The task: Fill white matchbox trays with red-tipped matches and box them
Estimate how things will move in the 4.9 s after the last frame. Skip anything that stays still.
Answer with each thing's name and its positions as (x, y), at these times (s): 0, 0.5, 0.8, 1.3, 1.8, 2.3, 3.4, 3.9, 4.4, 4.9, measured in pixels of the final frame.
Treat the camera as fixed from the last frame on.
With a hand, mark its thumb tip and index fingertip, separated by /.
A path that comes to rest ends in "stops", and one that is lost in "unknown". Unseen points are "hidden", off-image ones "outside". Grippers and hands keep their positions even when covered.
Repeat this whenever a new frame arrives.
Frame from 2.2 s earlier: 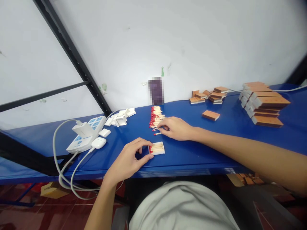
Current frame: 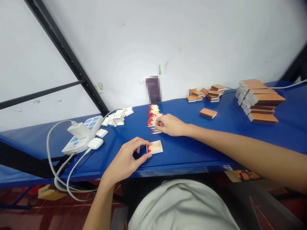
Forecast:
small bunch of red-tipped matches: (156, 131) (157, 131) (156, 131) (156, 131) (154, 133) (154, 134) (156, 135) (156, 135) (151, 138) (151, 145)
left hand: (151, 153)/(152, 147) (151, 153)/(152, 147) (151, 153)/(152, 147) (150, 153)/(152, 147) (150, 154)/(152, 148) (151, 153)/(152, 148) (151, 153)/(152, 148) (151, 154)/(152, 148) (149, 153)/(146, 137) (150, 155)/(149, 141)
right hand: (157, 126)/(158, 129) (158, 127)/(158, 128) (157, 128)/(156, 127) (155, 130)/(161, 135) (156, 133)/(159, 136) (158, 135)/(161, 139) (158, 135)/(160, 136) (158, 135)/(161, 136) (154, 138)/(156, 139) (153, 147)/(153, 146)

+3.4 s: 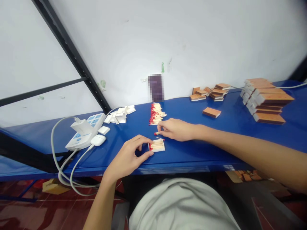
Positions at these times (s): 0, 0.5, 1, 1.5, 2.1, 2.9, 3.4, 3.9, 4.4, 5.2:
small bunch of red-tipped matches: (158, 134) (158, 133) (153, 136) (153, 143) hidden hidden hidden hidden hidden hidden
single red-tipped match: (159, 138) (159, 138) (159, 138) (159, 138) (159, 138) (164, 135) (159, 131) (153, 136) (151, 142) hidden
left hand: (153, 151)/(154, 146) (153, 152)/(154, 145) (150, 151)/(148, 134) (152, 153)/(151, 139) (152, 153)/(156, 146) (153, 153)/(153, 149) (152, 150)/(156, 144) (151, 152)/(151, 139) (151, 151)/(151, 140) (151, 151)/(155, 146)
right hand: (160, 133)/(162, 135) (160, 133)/(163, 134) (156, 136)/(158, 137) (155, 145)/(155, 144) (160, 134)/(161, 135) (166, 133)/(161, 135) (162, 130)/(163, 132) (156, 139)/(158, 141) (156, 146)/(157, 147) (175, 113)/(177, 111)

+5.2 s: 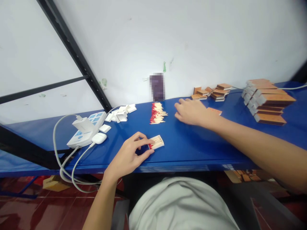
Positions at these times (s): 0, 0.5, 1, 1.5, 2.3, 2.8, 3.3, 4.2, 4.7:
orange-brown matchbox sleeve: (215, 112) (214, 117) (213, 116) (197, 125) (169, 139) (168, 140) (168, 138) (167, 136) (166, 135)
right hand: (176, 112)/(178, 110) (202, 116)/(198, 111) (190, 116)/(189, 113) unknown

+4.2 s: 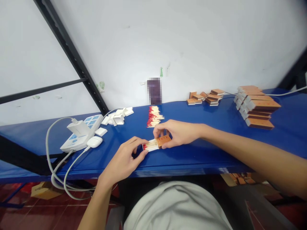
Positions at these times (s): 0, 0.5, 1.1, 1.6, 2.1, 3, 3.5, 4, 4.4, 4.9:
orange-brown matchbox sleeve: (164, 140) (162, 139) (152, 154) (166, 146) (204, 130) (265, 104) stops
empty white matchbox tray: hidden hidden hidden hidden (120, 117) (132, 125) (146, 144) (151, 149) stops
orange-brown matchbox sleeve: hidden hidden hidden hidden hidden hidden (198, 93) (192, 101) (187, 112) (187, 113)
left hand: (148, 150)/(151, 144) (148, 151)/(150, 143) (155, 167)/(147, 149) (145, 148)/(143, 142) (122, 117)/(121, 116) (130, 123)/(130, 124) (144, 138)/(144, 141) (145, 144)/(147, 146) (145, 145)/(147, 147) (143, 145)/(146, 148)
right hand: (164, 149)/(158, 141) (163, 148)/(158, 140) (155, 166)/(150, 158) (170, 155)/(163, 153) unknown

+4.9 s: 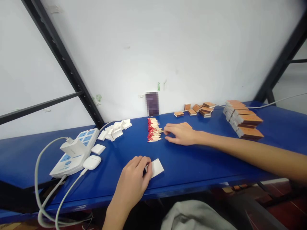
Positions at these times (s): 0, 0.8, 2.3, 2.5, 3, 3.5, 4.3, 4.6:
empty white matchbox tray: (156, 168) (155, 167) (156, 170) (158, 169) (164, 166) (163, 167) stops
left hand: (149, 164)/(151, 167) (149, 162)/(151, 167) (155, 175)/(154, 166) (157, 175)/(156, 163) (165, 172)/(162, 162) (164, 174)/(160, 163) (163, 176)/(159, 165) (163, 176)/(159, 165)
right hand: (167, 138)/(168, 136) (162, 139)/(163, 140) (163, 144)/(163, 145) (163, 144)/(163, 145) (164, 146)/(163, 148) (161, 146)/(155, 141) (162, 145)/(157, 145) (163, 145)/(156, 144)

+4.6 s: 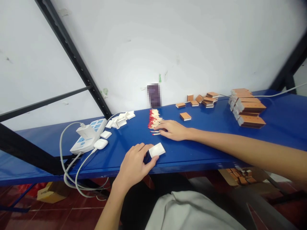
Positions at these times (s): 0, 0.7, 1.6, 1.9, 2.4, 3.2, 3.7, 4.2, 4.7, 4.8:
right hand: (160, 131)/(154, 131) (158, 134)/(151, 132) (158, 133)/(152, 132) (164, 109)/(164, 110) (159, 105)/(163, 106) (159, 106)/(163, 106) (162, 107)/(162, 105) (160, 134)/(156, 134) stops

